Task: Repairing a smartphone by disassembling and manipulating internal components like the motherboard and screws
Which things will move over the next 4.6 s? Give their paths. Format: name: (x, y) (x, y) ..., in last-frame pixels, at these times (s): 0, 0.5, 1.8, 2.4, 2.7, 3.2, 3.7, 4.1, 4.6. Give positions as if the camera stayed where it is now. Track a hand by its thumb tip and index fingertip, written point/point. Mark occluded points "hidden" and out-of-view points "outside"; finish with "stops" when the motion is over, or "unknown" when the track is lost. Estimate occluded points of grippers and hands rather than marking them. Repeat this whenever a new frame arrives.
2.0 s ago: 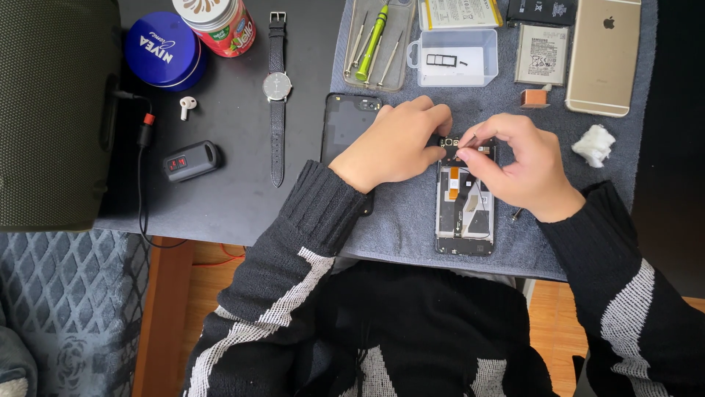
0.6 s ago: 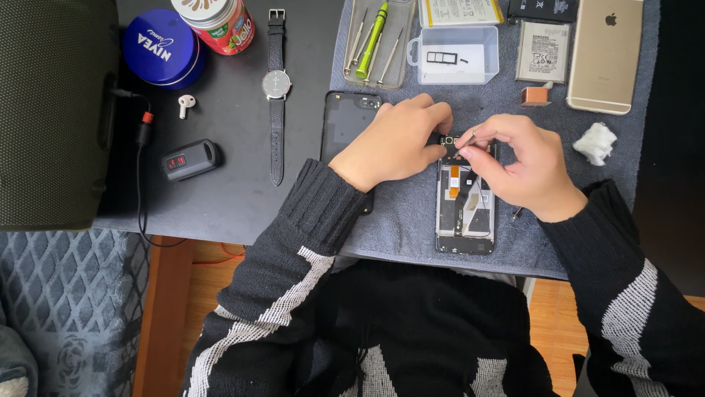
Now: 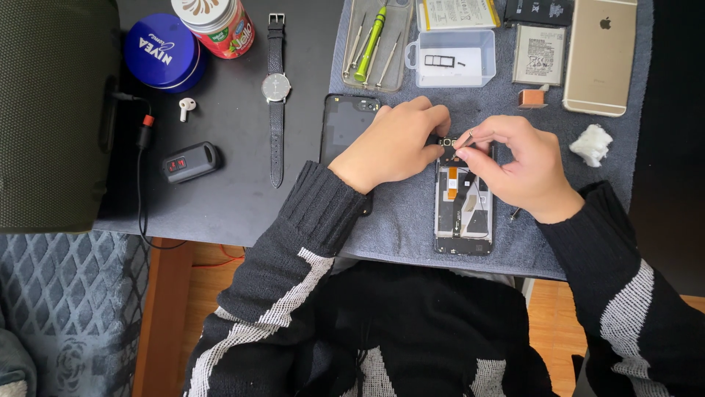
thin silver precision screwdriver: (464, 144) (492, 101) (477, 24) (540, 125) (534, 137) (530, 142) (527, 145) stops
crumpled white tissue: (592, 144) (592, 144) (592, 144) (665, 168) (671, 173) stops
right hand: (463, 145)/(474, 135) (487, 104)/(510, 92) (481, 15)/outside (547, 120)/(585, 107) (529, 143)/(556, 127) stops

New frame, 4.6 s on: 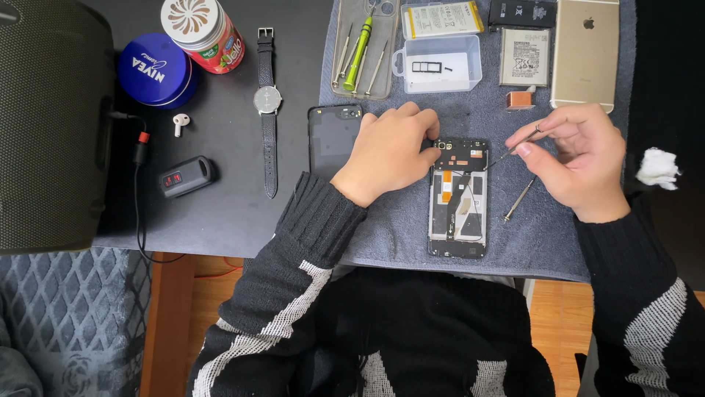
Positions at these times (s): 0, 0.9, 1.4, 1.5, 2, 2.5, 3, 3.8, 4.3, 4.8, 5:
left hand: (434, 152)/(429, 142) (434, 151)/(428, 142) (434, 151)/(432, 140) (441, 151)/(451, 146) (461, 177)/(474, 173) (458, 173)/(458, 173) (460, 173)/(459, 175) (455, 174)/(461, 175) (458, 174)/(465, 173) (460, 171)/(459, 145) (460, 170)/(459, 145)
right hand: (520, 143)/(543, 130) (522, 143)/(546, 131) (520, 145)/(542, 132) (524, 144)/(546, 134) (522, 145)/(544, 134) (523, 145)/(547, 132) (520, 146)/(545, 132) (518, 146)/(540, 137) (509, 152)/(525, 141) stops

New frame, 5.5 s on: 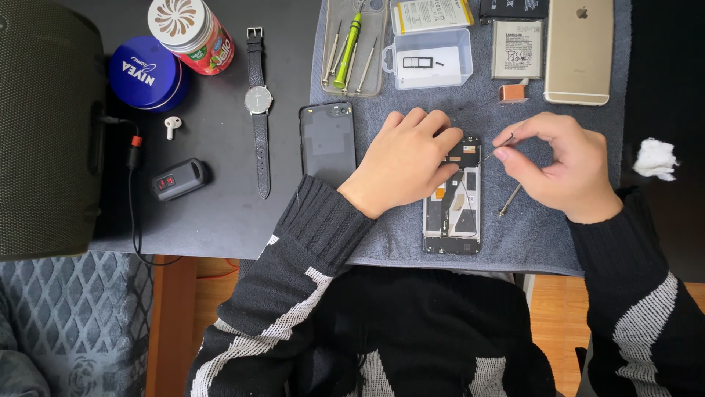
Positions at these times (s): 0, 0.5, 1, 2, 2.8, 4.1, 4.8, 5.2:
thin silver precision screwdriver: (498, 148) (497, 149) (497, 149) (500, 148) (461, 40) (450, 40) (529, 96) (509, 122)
left hand: (454, 166)/(451, 141) (454, 167)/(453, 140) (454, 165)/(453, 140) (455, 165)/(453, 144) (454, 165)/(452, 144) (453, 164)/(452, 145) (445, 165)/(429, 142) (431, 164)/(425, 144)
right hand: (496, 147)/(516, 136) (498, 147)/(518, 135) (499, 147)/(515, 135) (500, 147)/(525, 132) (473, 33)/(491, 2) (461, 31)/(472, 10) (542, 83)/(573, 68) (510, 118)/(530, 101)

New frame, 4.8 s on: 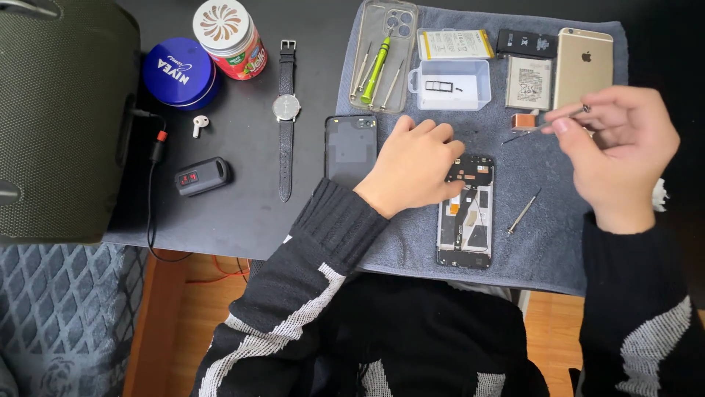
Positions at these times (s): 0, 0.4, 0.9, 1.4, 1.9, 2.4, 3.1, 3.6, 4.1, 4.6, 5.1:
thin silver precision screwdriver: (545, 125) (526, 147) (506, 160) (502, 162) (499, 165) (491, 169) stops
left hand: (459, 182)/(446, 160) (448, 180)/(443, 162) (440, 180)/(446, 160) (445, 181)/(447, 158) (444, 181)/(446, 158) (442, 180)/(445, 160) (450, 181)/(446, 159) stops
right hand: (558, 114)/(588, 103) (527, 144)/(547, 129) (509, 156)/(524, 143) (507, 159)/(519, 145) (501, 162)/(517, 150) (492, 165)/(511, 153) (491, 168)/(507, 157) stops

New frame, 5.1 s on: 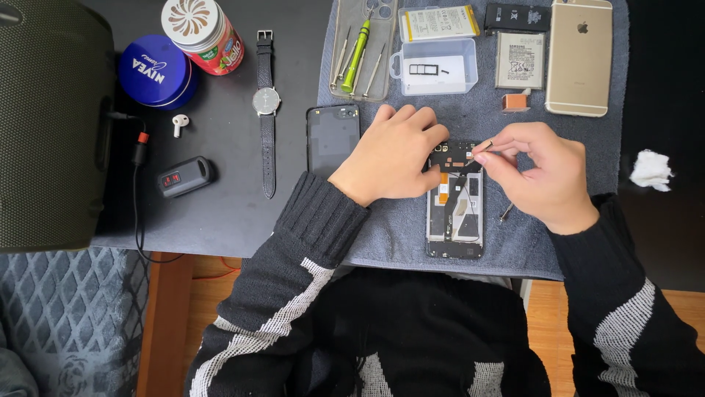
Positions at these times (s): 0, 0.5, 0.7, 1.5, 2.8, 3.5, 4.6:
thin silver precision screwdriver: (478, 153) (497, 134) (511, 62) (477, 57) (469, 123) (477, 118) (485, 109)
left hand: (437, 169)/(433, 148) (436, 170)/(433, 146) (436, 171)/(432, 147) (437, 171)/(432, 147) (439, 170)/(436, 143) (452, 144)/(440, 145) (413, 121)/(415, 123)
right hand: (478, 152)/(497, 144) (494, 135)/(516, 125) (510, 59)/(528, 48) (485, 46)/(493, 36) (474, 115)/(487, 105) (486, 110)/(510, 97) (483, 111)/(501, 95)

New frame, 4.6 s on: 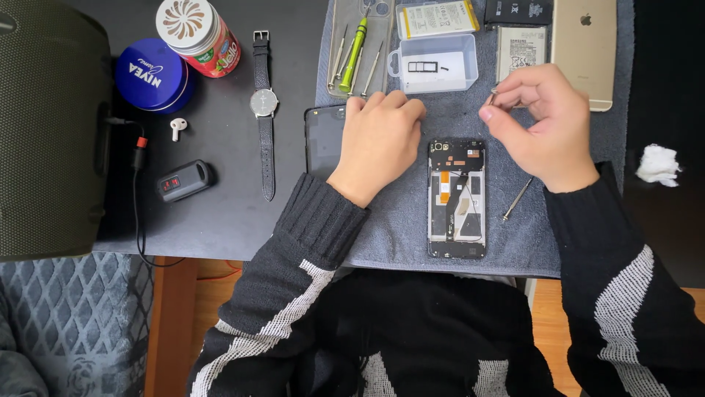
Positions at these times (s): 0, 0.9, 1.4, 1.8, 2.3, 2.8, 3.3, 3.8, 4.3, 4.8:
thin silver precision screwdriver: (486, 107) (456, 112) (452, 114) (456, 112) (487, 117) (481, 117) (478, 118) stops
left hand: (413, 120)/(415, 122) (406, 137)/(415, 123) stops
right hand: (484, 109)/(501, 92) (467, 107)/(469, 92) (466, 108)/(467, 96) (469, 107)/(471, 94) (495, 104)/(496, 93) (490, 105)/(492, 93) (487, 106)/(488, 96) stops

